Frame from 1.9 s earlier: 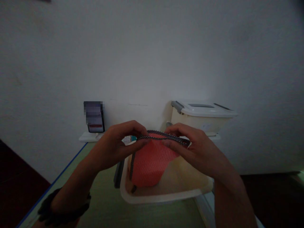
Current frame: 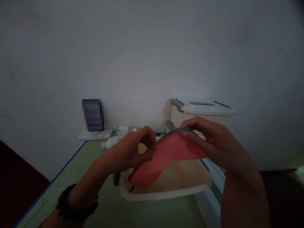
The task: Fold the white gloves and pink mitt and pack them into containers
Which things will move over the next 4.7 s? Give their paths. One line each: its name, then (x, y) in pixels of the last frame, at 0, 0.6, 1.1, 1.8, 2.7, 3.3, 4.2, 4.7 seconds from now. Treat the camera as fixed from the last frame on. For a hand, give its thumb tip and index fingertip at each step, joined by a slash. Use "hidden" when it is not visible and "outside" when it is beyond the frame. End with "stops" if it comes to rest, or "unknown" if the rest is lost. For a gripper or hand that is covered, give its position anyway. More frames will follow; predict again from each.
pink cloth mitt with checkered trim: (164, 153) (164, 154) (165, 147) (161, 147) (155, 145) stops
left hand: (153, 151)/(155, 146) (151, 150)/(155, 147) (136, 145)/(143, 144) (131, 141)/(131, 141) (125, 128)/(123, 127) (126, 129)/(121, 130) (128, 131)/(123, 132) (127, 132)/(125, 131)
right hand: (182, 133)/(180, 133) (177, 141)/(174, 142) (191, 131)/(185, 131) (189, 135)/(181, 135) (183, 138)/(178, 137) (184, 133)/(180, 134) (185, 132)/(181, 133) (185, 131)/(183, 131)

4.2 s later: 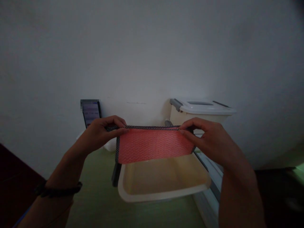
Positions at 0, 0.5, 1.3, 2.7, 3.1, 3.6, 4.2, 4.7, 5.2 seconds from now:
pink cloth mitt with checkered trim: (154, 144) (155, 143) (154, 141) (157, 159) (158, 161) (153, 151) (153, 147) (159, 148) (150, 139)
left hand: (126, 130)/(122, 132) (125, 131)/(124, 131) (127, 128)/(123, 125) (148, 141)/(149, 134) (149, 146)/(153, 139) (136, 135)/(138, 132) (145, 132)/(146, 130) (147, 132)/(146, 135) (138, 127)/(141, 127)
right hand: (184, 131)/(180, 132) (183, 130)/(181, 130) (182, 130)/(176, 127) (160, 141)/(159, 140) (161, 138)/(162, 138) (171, 136)/(166, 129) (166, 128)/(165, 127) (163, 127)/(162, 132) (164, 127)/(158, 132)

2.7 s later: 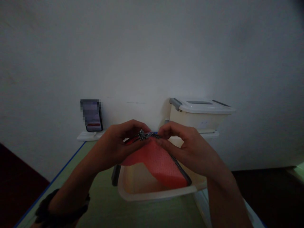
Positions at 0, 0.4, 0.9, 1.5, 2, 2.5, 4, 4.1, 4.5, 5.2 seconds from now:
pink cloth mitt with checkered trim: (156, 160) (157, 161) (153, 152) (152, 147) (158, 148) (149, 139) (150, 140) (149, 140) (151, 143) (149, 155)
left hand: (148, 141)/(149, 134) (148, 147)/(152, 139) (135, 135)/(138, 132) (145, 132)/(145, 130) (147, 132)/(146, 135) (137, 127)/(141, 127) (131, 125)/(131, 123) (130, 126)/(130, 123) (134, 131)/(133, 127) (151, 141)/(156, 136)
right hand: (159, 141)/(158, 140) (160, 139)/(161, 138) (170, 136)/(166, 129) (166, 128)/(164, 127) (163, 127)/(161, 132) (164, 127)/(158, 132) (171, 127)/(168, 129) (171, 128)/(170, 128) (170, 136)/(166, 129) (161, 143)/(156, 135)

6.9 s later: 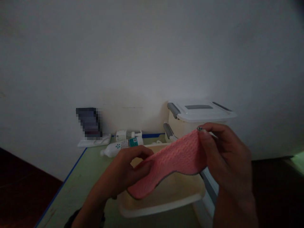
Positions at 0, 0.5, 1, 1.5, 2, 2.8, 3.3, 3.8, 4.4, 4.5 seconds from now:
pink cloth mitt with checkered trim: (170, 161) (165, 157) (160, 156) (163, 153) (159, 173) (155, 182) (152, 182) (152, 183) (152, 187) (152, 187)
left hand: (152, 163)/(155, 163) (132, 147)/(131, 149) (121, 131)/(124, 141) (129, 154)/(125, 153) (148, 165)/(150, 153) (141, 169)/(146, 161) (140, 170)/(144, 165) (141, 170)/(144, 166) (142, 173)/(148, 171) (142, 172)/(148, 170)
right hand: (197, 135)/(195, 133) (210, 123)/(207, 124) (199, 124)/(195, 124) (199, 124)/(196, 124) (157, 151)/(154, 149) (157, 169)/(155, 165) (157, 173)/(157, 169) (156, 174)/(157, 170) (155, 179)/(152, 173) (155, 179)/(152, 173)

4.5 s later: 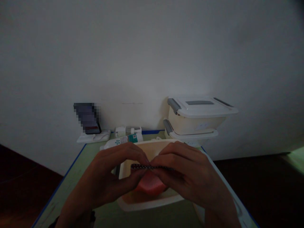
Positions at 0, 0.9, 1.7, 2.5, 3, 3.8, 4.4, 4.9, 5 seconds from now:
pink cloth mitt with checkered trim: (151, 182) (146, 170) (146, 173) (145, 171) (145, 174) (149, 176) stops
left hand: (141, 168)/(147, 165) (113, 154)/(116, 154) (116, 154)/(121, 152) (115, 151)/(119, 151) (129, 158)/(132, 154) (144, 163)/(148, 162) (148, 164)/(153, 162) stops
right hand: (154, 174)/(152, 169) (173, 163)/(168, 161) (170, 165)/(172, 167) (171, 162)/(174, 158) (165, 165)/(162, 152) (157, 167)/(155, 165) (159, 166)/(156, 160) (159, 163)/(153, 158) (161, 161)/(156, 158)

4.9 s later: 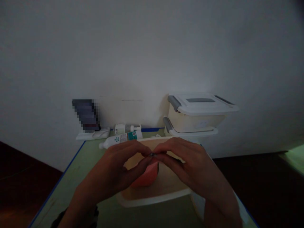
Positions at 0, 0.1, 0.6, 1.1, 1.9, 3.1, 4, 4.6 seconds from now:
pink cloth mitt with checkered trim: (148, 174) (148, 175) (151, 171) (174, 145) (158, 143) (153, 141) (154, 147) (158, 158)
left hand: (149, 159)/(151, 158) (149, 160)/(152, 158) (150, 159)/(152, 159) (144, 149)/(147, 151) (123, 123)/(124, 130) (117, 122)/(123, 124) (124, 150)/(128, 140) (145, 147)/(150, 140)
right hand: (159, 159)/(152, 155) (161, 158)/(156, 154) (166, 149)/(163, 148) (214, 120)/(215, 119) (204, 115)/(202, 117) (191, 118)/(187, 122) (178, 132)/(178, 134) (171, 152)/(169, 148)

